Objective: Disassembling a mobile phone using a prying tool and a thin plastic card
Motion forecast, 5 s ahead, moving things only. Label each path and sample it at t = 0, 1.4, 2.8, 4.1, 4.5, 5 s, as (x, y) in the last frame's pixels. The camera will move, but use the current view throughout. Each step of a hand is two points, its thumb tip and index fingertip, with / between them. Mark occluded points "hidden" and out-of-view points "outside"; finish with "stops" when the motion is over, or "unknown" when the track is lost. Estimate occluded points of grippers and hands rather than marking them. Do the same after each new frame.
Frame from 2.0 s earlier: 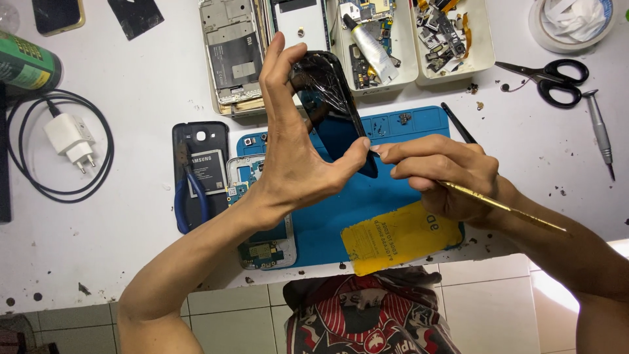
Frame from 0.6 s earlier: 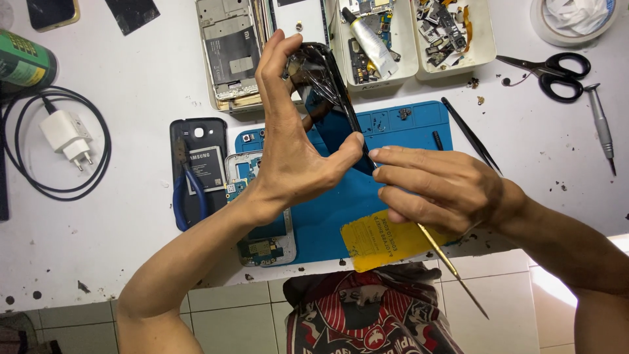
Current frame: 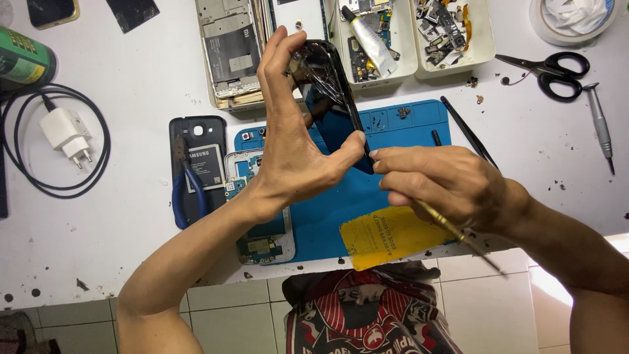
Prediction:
gold metal prying tool: (437, 216) (469, 180) (457, 186) (426, 234) (458, 174) (454, 168)
right hand: (390, 200)/(382, 180) (411, 183)/(389, 171) (406, 185)/(388, 174) (383, 212)/(383, 190) (406, 176)/(389, 171) (405, 174)/(391, 170)

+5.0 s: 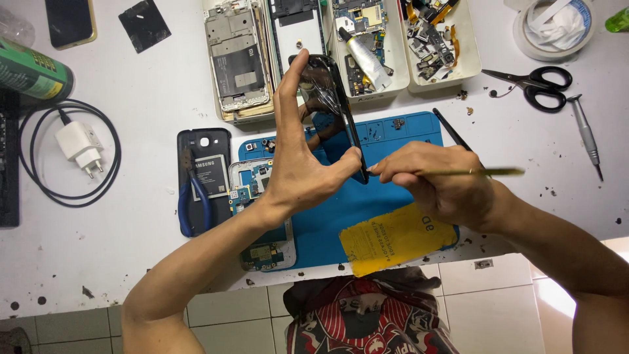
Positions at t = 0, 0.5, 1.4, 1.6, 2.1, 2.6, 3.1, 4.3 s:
black phone with cracked screen: (333, 115) (333, 117) (333, 120) (335, 119) (332, 117) (331, 117) (333, 121) (375, 209)
gold metal prying tool: (444, 173) (422, 209) (430, 188) (429, 189) (426, 203) (422, 189) (416, 214) (471, 110)
left hand: (350, 149)/(309, 56) (348, 150)/(308, 56) (348, 156)/(310, 60) (348, 156)/(310, 59) (347, 151)/(307, 57) (345, 151)/(304, 58) (350, 155)/(308, 59) (368, 254)/(374, 147)
right hand: (399, 179)/(387, 176) (381, 203)/(373, 191) (387, 192)/(373, 183) (387, 193)/(375, 184) (381, 204)/(374, 191) (381, 197)/(367, 186) (375, 215)/(369, 202) (478, 95)/(455, 115)

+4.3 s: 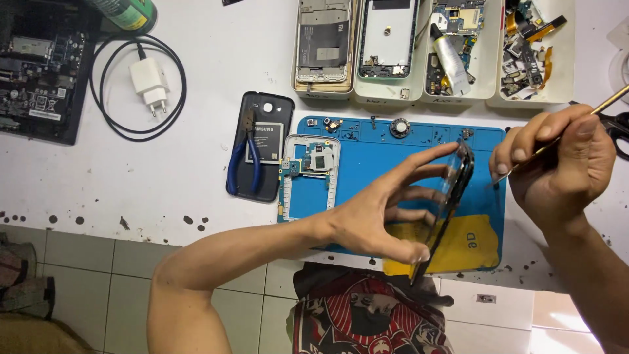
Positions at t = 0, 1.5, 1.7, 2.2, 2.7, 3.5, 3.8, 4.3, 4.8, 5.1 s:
black phone with cracked screen: (442, 210) (411, 165) (412, 157) (450, 140) (445, 134) (444, 132) (447, 130) (440, 136) (427, 117) (426, 115)
gold metal prying tool: (565, 134) (622, 187) outside outside outside outside outside outside (591, 229) (551, 241)
left hand: (428, 252)/(453, 149) (415, 195)/(409, 89) (419, 192)/(411, 87) (449, 184)/(478, 77) (445, 174)/(469, 69) (445, 174)/(468, 70) (445, 158)/(462, 71) (446, 150)/(457, 70) (437, 123)/(416, 52) (434, 123)/(417, 51)
right hand: (581, 120)/(543, 136) (594, 187)/(543, 175) (598, 208)/(554, 190) outside/(603, 141) (612, 130)/(571, 112) (543, 143)/(511, 125) (571, 115)/(531, 111) (543, 133)/(513, 120) (536, 220)/(522, 200) (495, 231)/(486, 210)

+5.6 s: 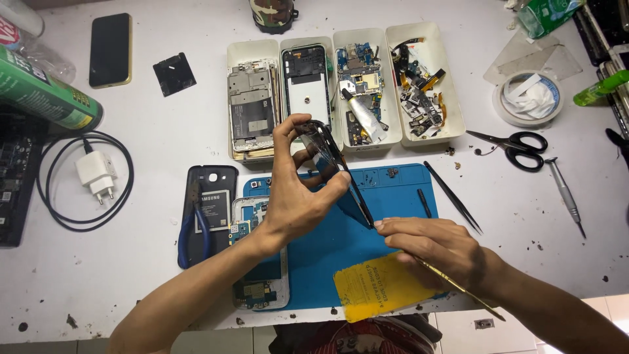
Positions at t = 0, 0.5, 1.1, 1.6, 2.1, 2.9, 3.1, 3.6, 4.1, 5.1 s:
black phone with cracked screen: (337, 173) (342, 175) (344, 174) (330, 174) (289, 210) (302, 246) (303, 246) (303, 246) (305, 244) (315, 248)
gold metal prying tool: (439, 274) (446, 259) (449, 254) (449, 288) (447, 294) (488, 292) (494, 287) (490, 273) (481, 303) (466, 321)
left hand: (345, 176)/(313, 121) (353, 186)/(318, 121) (366, 206)/(311, 119) (351, 204)/(287, 122) (323, 224)/(223, 187) (338, 266)/(296, 214) (345, 268)/(295, 217) (348, 267)/(303, 214) (330, 269)/(295, 212) (327, 274)/(310, 216)
right hand: (396, 260)/(388, 243) (406, 252)/(390, 241) (406, 249)/(389, 239) (404, 270)/(393, 254) (411, 280)/(397, 266) (437, 281)/(415, 268) (438, 276)/(419, 265) (425, 270)/(406, 259) (442, 297)/(423, 282) (431, 312)/(417, 295)

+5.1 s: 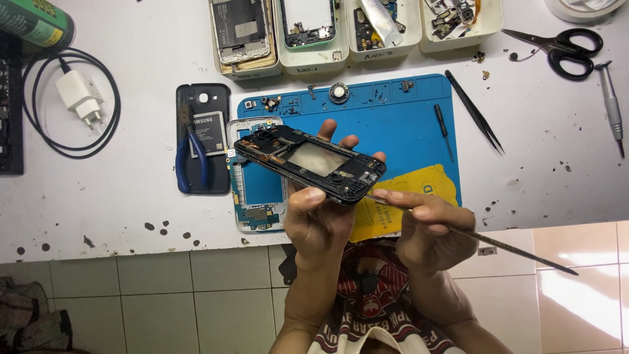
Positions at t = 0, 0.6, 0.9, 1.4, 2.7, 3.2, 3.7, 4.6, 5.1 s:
black phone with cracked screen: (311, 163) (310, 164) (309, 164) (307, 161) (295, 164) (296, 166) (296, 164) (291, 167) (280, 173)
gold metal prying tool: (472, 234) (472, 223) (470, 212) (465, 202) (470, 201) (468, 215) (440, 179) (418, 179) (501, 186)
left hand: (323, 190)/(305, 130) (331, 192)/(305, 129) (334, 192)/(307, 130) (333, 188)/(308, 127) (332, 186)/(300, 134) (336, 191)/(303, 130) (336, 188)/(305, 129) (337, 191)/(295, 131) (323, 210)/(290, 121)
right hand: (435, 226)/(421, 211) (445, 218)/(426, 207) (450, 209)/(429, 201) (448, 200)/(426, 194) (453, 203)/(435, 193) (442, 211)/(426, 200) (436, 180)/(417, 179) (428, 176)/(418, 181) (483, 191)/(472, 182)

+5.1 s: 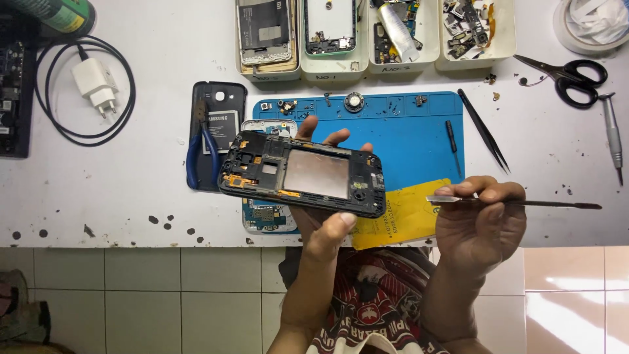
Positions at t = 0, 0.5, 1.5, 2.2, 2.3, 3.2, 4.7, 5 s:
black phone with cracked screen: (303, 174) (318, 167) (319, 171) (313, 180) (313, 179) (315, 190) (326, 173) (325, 174)
gold metal prying tool: (513, 203) (483, 232) (497, 231) (495, 231) (494, 229) (501, 211) (498, 243) (499, 238)
left hand: (345, 213)/(314, 124) (345, 199)/(316, 131) (354, 206)/(327, 131) (372, 215)/(332, 119) (375, 216)/(340, 124) (381, 241)/(352, 127) (357, 218)/(354, 137) (354, 224)/(358, 137)
right hand: (495, 206)/(484, 197) (435, 220)/(439, 210) (436, 213)/(434, 208) (434, 216)/(430, 211) (437, 216)/(433, 210) (446, 212)/(440, 206) (439, 224)/(438, 217) (440, 219)/(441, 210)

